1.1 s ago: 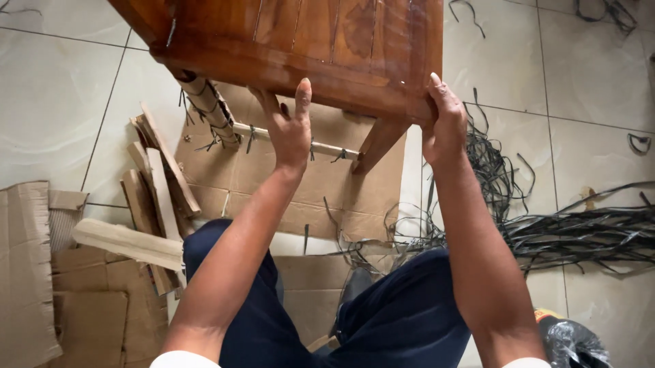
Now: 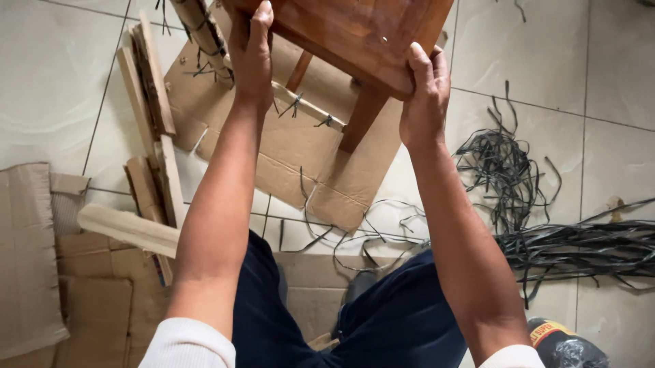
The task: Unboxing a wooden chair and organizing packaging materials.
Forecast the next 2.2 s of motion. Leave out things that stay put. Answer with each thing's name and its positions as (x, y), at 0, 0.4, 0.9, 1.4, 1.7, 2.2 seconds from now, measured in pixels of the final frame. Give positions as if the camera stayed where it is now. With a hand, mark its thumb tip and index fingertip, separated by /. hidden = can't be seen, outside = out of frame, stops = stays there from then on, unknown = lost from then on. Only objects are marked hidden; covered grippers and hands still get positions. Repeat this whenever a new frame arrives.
wooden chair: (333, 41) (334, 51) (347, 68) stops
flat brown cardboard sheet: (302, 133) (300, 124) (312, 106) stops
loose black plastic string: (307, 215) (307, 215) (307, 215) (312, 193) (320, 204) (359, 224)
left hand: (263, 9)/outside (248, 5)/(257, 13) (296, 118)/(290, 125) (306, 203)/(295, 188) (306, 209)/(305, 202) (340, 238)/(342, 225)
right hand: (417, 49)/(410, 49) (408, 51)/(401, 49) (350, 173)/(354, 175) (328, 227)/(321, 213) (338, 224)/(335, 218) (364, 224)/(366, 225)

